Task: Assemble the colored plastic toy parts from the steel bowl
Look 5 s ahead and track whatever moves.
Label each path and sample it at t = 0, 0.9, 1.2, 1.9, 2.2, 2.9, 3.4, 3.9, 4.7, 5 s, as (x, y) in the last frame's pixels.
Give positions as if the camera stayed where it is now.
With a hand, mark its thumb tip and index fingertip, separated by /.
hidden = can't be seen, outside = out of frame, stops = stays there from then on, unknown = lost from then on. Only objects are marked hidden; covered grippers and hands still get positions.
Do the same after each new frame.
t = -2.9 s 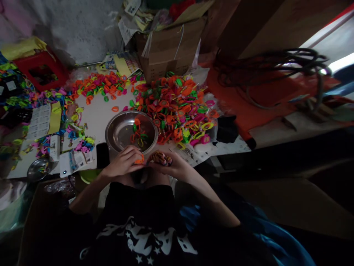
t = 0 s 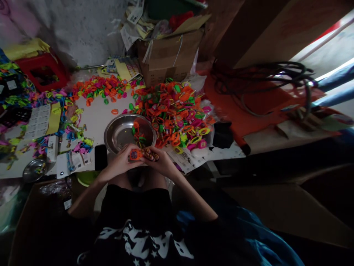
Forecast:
orange plastic toy: (134, 155) (136, 158) (137, 159) (137, 166) (135, 166) hidden hidden hidden hidden hidden
yellow plastic toy: (139, 144) (139, 144) (139, 144) (139, 144) (139, 144) (139, 144) (141, 145) (138, 148) (140, 157) (134, 158)
handful of small brownish parts: (150, 154) (152, 160) (150, 162) (150, 166) (148, 164) (162, 152) (172, 143) (154, 153) (153, 157) (153, 159)
left hand: (142, 162)/(139, 150) (142, 162)/(140, 157) (142, 162)/(140, 158) (141, 168)/(137, 164) (137, 167)/(136, 163) (134, 151)/(137, 148) (142, 150)/(142, 148) (132, 140)/(140, 148) (143, 161)/(140, 158) (142, 160)/(135, 158)
right hand: (141, 160)/(143, 155) (149, 163)/(144, 157) (151, 164)/(146, 158) (150, 168)/(144, 163) (147, 165)/(143, 161) unknown

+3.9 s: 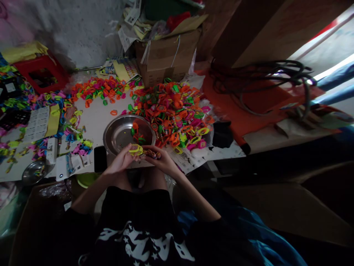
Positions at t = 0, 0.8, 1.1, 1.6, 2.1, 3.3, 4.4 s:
yellow plastic toy: (136, 150) (138, 160) (132, 162) (132, 159) (134, 160) (141, 171) hidden
handful of small brownish parts: (153, 154) (152, 158) (152, 160) (152, 164) (153, 168) (156, 168) hidden
left hand: (131, 142)/(139, 149) (142, 163)/(139, 159) (141, 161)/(134, 160) (140, 161)/(137, 159) (141, 161)/(137, 159) (138, 164)/(137, 159) (128, 144)/(125, 138)
right hand: (143, 158)/(141, 149) (145, 160)/(143, 155) (145, 161)/(143, 157) (145, 162)/(140, 157) (151, 165)/(142, 159) (153, 169)/(150, 169) (152, 173)/(153, 178)

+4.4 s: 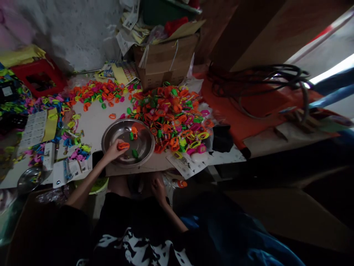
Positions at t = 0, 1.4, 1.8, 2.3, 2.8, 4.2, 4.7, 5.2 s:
orange plastic toy: (123, 146) (139, 161) (133, 161) (133, 167) (132, 170) hidden hidden hidden
orange plastic toy: hidden (121, 151) (121, 151) (121, 151) (121, 151) (123, 148) (123, 146) (140, 155)
handful of small brownish parts: hidden (152, 162) (150, 164) (148, 169) (145, 176) (180, 148) (155, 165) (160, 163)
left hand: (126, 149)/(124, 143) (136, 161)/(137, 153) (134, 166)/(131, 161) (137, 171)/(136, 167) (134, 170)/(135, 167) (123, 153)/(121, 149) (122, 149)/(126, 146) (145, 159)/(140, 155)
right hand: (151, 179)/(153, 184) (143, 164)/(144, 162) (140, 168)/(139, 160) (141, 172)/(137, 162) (143, 177)/(136, 170) (172, 149)/(172, 146) (149, 168)/(148, 165) (151, 165)/(151, 160)

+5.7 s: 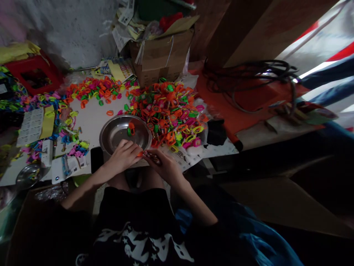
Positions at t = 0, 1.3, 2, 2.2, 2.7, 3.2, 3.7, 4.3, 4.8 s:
orange plastic toy: (139, 155) (141, 159) (137, 180) hidden hidden hidden hidden hidden hidden
green plastic toy: (132, 149) (132, 149) (132, 149) (132, 149) (132, 143) (138, 140) (143, 148) (138, 151) (132, 152)
handful of small brownish parts: (154, 158) (151, 165) (151, 176) (176, 144) (159, 151) (156, 148) (153, 152) (152, 153) (151, 156)
left hand: (142, 155)/(139, 152) (141, 158)/(143, 153) (136, 170)/(135, 166) (127, 150)/(126, 150) (135, 144)/(133, 145) (139, 141)/(138, 142) (139, 145)/(142, 146) (143, 153)/(141, 147) (139, 155)/(137, 150)
right hand: (146, 159)/(145, 154) (148, 163)/(143, 158) (147, 179)/(147, 182) (167, 144)/(162, 146) (153, 153)/(150, 148) (149, 150)/(147, 145) (143, 155)/(142, 142) (143, 151)/(145, 152) (144, 155)/(143, 149)

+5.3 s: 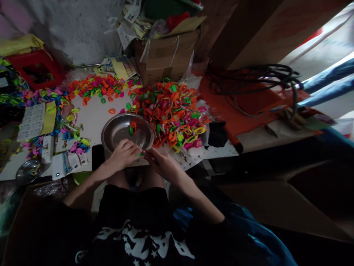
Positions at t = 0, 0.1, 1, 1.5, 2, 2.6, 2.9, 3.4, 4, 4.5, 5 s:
green plastic toy: (131, 130) (131, 130) (131, 130) (130, 130) (133, 136) (139, 156) (136, 150) (138, 153) (136, 150) (146, 144) (155, 139)
left hand: (139, 155)/(142, 156) (138, 156)/(142, 156) (140, 163)/(139, 159) (131, 127)/(130, 130) (129, 133)/(130, 132) (141, 160)/(141, 154) (138, 155)/(138, 151) (140, 155)/(137, 152) (138, 155)/(135, 153) (134, 160)/(138, 157) (134, 142)/(134, 136)

